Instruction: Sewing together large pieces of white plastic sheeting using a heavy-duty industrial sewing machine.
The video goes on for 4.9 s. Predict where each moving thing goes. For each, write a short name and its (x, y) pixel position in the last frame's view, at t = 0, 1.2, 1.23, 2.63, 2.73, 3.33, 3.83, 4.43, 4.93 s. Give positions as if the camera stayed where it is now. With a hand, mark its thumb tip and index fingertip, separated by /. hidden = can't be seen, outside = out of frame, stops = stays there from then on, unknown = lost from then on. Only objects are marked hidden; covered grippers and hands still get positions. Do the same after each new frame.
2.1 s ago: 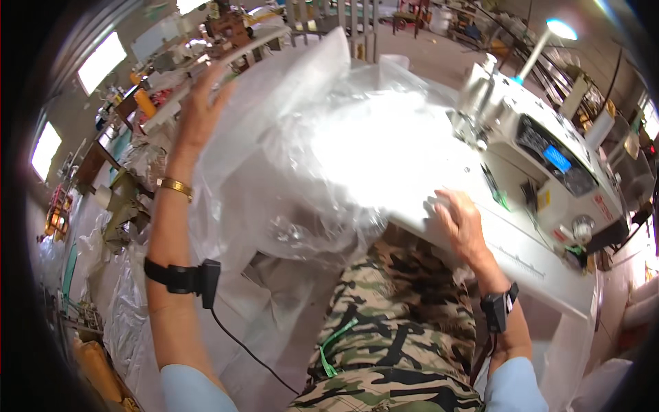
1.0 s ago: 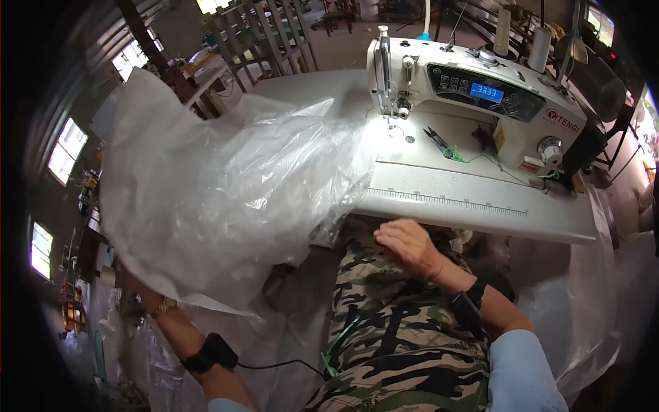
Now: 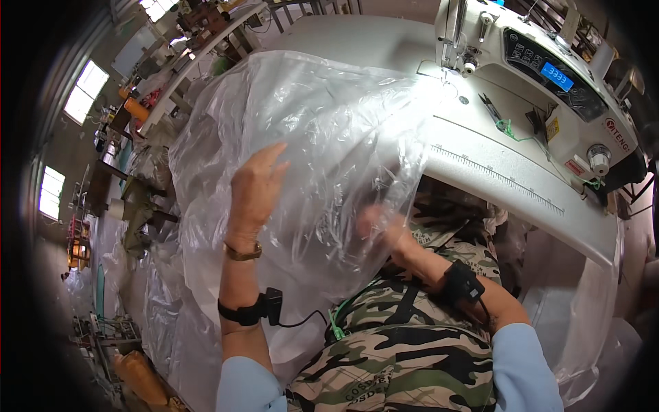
white plastic sheeting with clear film layer: (293, 196) (338, 170) (343, 168) (320, 180) (319, 180) (318, 205) (301, 207) (304, 205) (321, 191)
left hand: (282, 161)/(279, 142) (290, 106)/(286, 92) (289, 106)/(286, 92) (378, 200)/(378, 201) (393, 215)/(393, 216) (410, 254)/(408, 250) (386, 252)/(377, 250) (398, 257)/(394, 252) (365, 238)/(366, 244)
right hand: (362, 220)/(359, 217) (405, 278)/(399, 284) (411, 292)/(402, 298) (409, 257)/(397, 257) (406, 258)/(394, 256) (400, 287)/(407, 288) (394, 301)/(389, 296) stops

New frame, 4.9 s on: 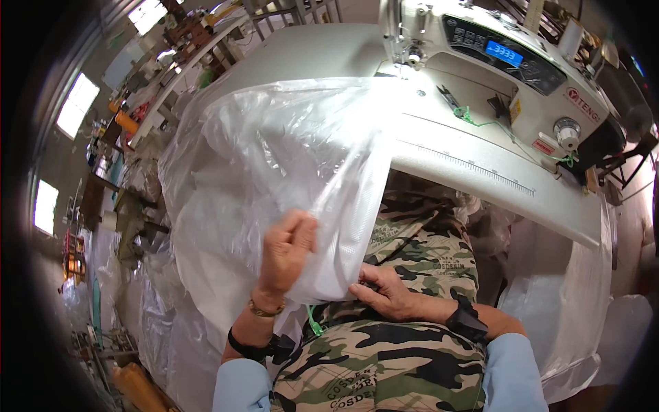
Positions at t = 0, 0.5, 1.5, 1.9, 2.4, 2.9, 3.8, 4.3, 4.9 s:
white plastic sheeting with clear film layer: (278, 185) (282, 188) (262, 179) (265, 171) (265, 181) (269, 184) (265, 194) (297, 161) (296, 139)
left hand: (319, 226)/(321, 233) (265, 177)/(267, 183) (328, 243)/(324, 241) (314, 253)/(310, 254) (344, 269)/(342, 270) (338, 271)/(340, 254) (333, 262)/(339, 234) (377, 252)/(387, 247) (357, 201)/(359, 200)
right hand: (353, 288)/(346, 283) (349, 289)/(349, 288) (361, 232)/(356, 221) (295, 233)/(291, 224) (359, 130)/(353, 120) (402, 124)/(383, 121) (388, 125)/(382, 119) (397, 124)/(400, 113) (374, 134)/(389, 106)

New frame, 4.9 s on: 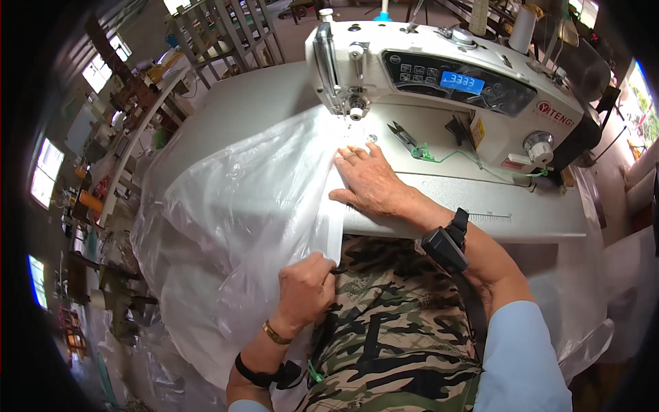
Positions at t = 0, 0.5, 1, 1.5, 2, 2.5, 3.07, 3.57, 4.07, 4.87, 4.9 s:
white plastic sheeting with clear film layer: (252, 221) (253, 197) (237, 221) (244, 223) (241, 225) (250, 213) (251, 222) (265, 244) (260, 261) (258, 274) (257, 275)
left hand: (329, 274)/(330, 272) (334, 186)/(335, 191) (284, 182)/(275, 169) (263, 184)/(255, 168) (263, 184)/(255, 168) (260, 183)/(254, 168) (259, 185)/(253, 169) (256, 191)/(249, 175) (320, 298)/(313, 292) (313, 312)/(314, 319) (312, 311)/(312, 317)
right hand: (332, 194)/(341, 157) (339, 179)/(339, 158) (355, 160)/(342, 148) (343, 257)/(336, 256) (334, 253)/(331, 250) (295, 248)/(288, 245) (335, 265)/(336, 265) (378, 314)/(378, 320) (372, 332)/(369, 327) (365, 332)/(362, 326) (367, 328)/(363, 320)

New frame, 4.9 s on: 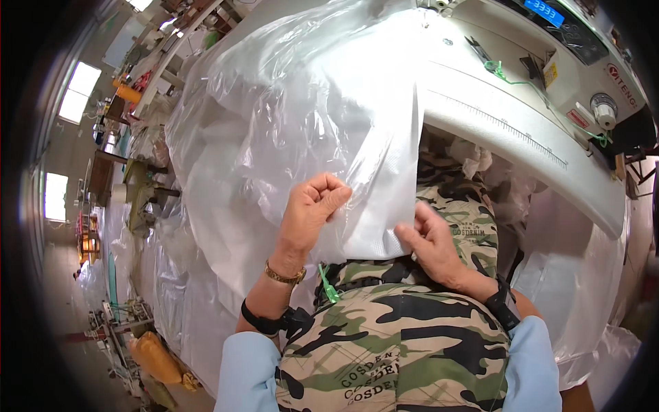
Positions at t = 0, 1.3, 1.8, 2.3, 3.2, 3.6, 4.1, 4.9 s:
white plastic sheeting with clear film layer: (299, 139) (287, 150) (284, 152) (284, 159) (292, 148) (290, 145) (296, 147) (285, 146)
left hand: (348, 189)/(346, 198) (356, 195)/(361, 185) (343, 195)/(337, 196) (336, 199)/(335, 207) (291, 181)/(287, 189) (376, 203)/(367, 193) (394, 202)/(390, 200) (370, 199)/(373, 184)
right hand: (400, 229)/(397, 221) (352, 253)/(355, 259) (356, 230)/(353, 217) (332, 217)/(330, 218) (358, 221)/(349, 225) (361, 231)/(352, 240) (405, 216)/(413, 210) (384, 206)/(385, 205)

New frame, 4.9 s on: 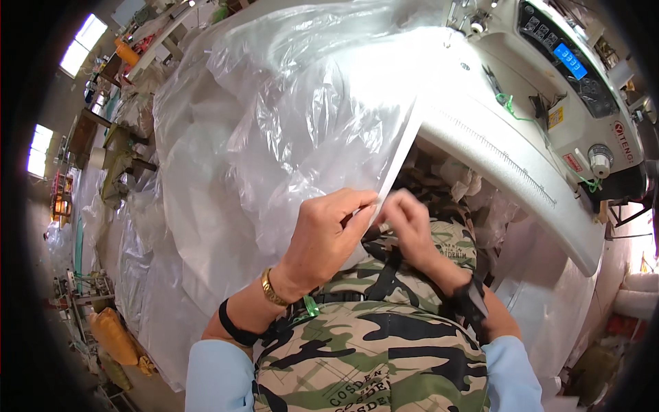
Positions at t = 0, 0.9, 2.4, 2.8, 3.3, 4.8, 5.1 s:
white plastic sheeting with clear film layer: (288, 139) (305, 107) (313, 67) (290, 130) (296, 115) (307, 105) (303, 106)
left hand: (368, 210)/(374, 195) (385, 224)/(392, 210) (418, 78)/(417, 72) (335, 66)/(331, 49) (336, 56)/(336, 42) (334, 56)/(333, 42) (330, 56)/(330, 43)
right hand: (376, 217)/(376, 216) (440, 87)/(444, 77) (443, 78)/(433, 58) (443, 110)/(435, 84) (352, 174)/(346, 173) (364, 131)/(353, 128) (342, 193)/(338, 179)

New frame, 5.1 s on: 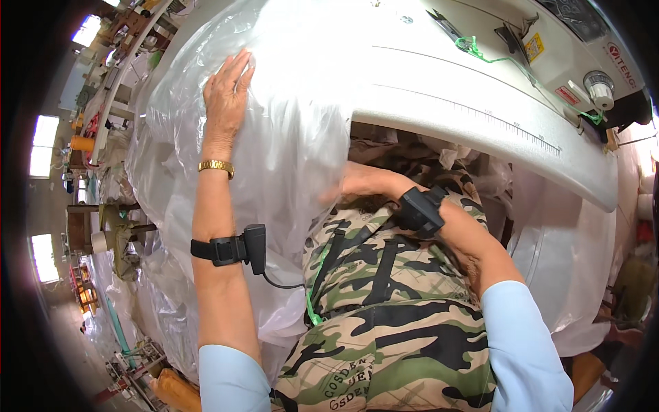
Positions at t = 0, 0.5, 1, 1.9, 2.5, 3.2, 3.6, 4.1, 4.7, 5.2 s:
white plastic sheeting with clear film layer: (247, 134) (266, 138) (252, 166) (246, 178) (238, 173) (233, 190) (231, 196) (254, 183) (257, 117) (254, 87)
left hand: (253, 70)/(250, 54) (252, 71)/(250, 54) (268, 68)/(257, 49) (311, 231)/(307, 229) (343, 271)/(341, 267) (349, 270)/(343, 260) (331, 279)/(325, 249) (380, 273)/(381, 253) (357, 244)/(360, 226) (354, 165)/(356, 157)
right hand: (323, 206)/(316, 189) (325, 258)/(314, 257) (352, 263)/(342, 259) (348, 273)/(344, 265) (346, 281)/(342, 268) (345, 300)/(346, 292) (371, 163)/(378, 167) (376, 41)/(382, 30) (361, 68)/(374, 33) (356, 84)/(368, 36)

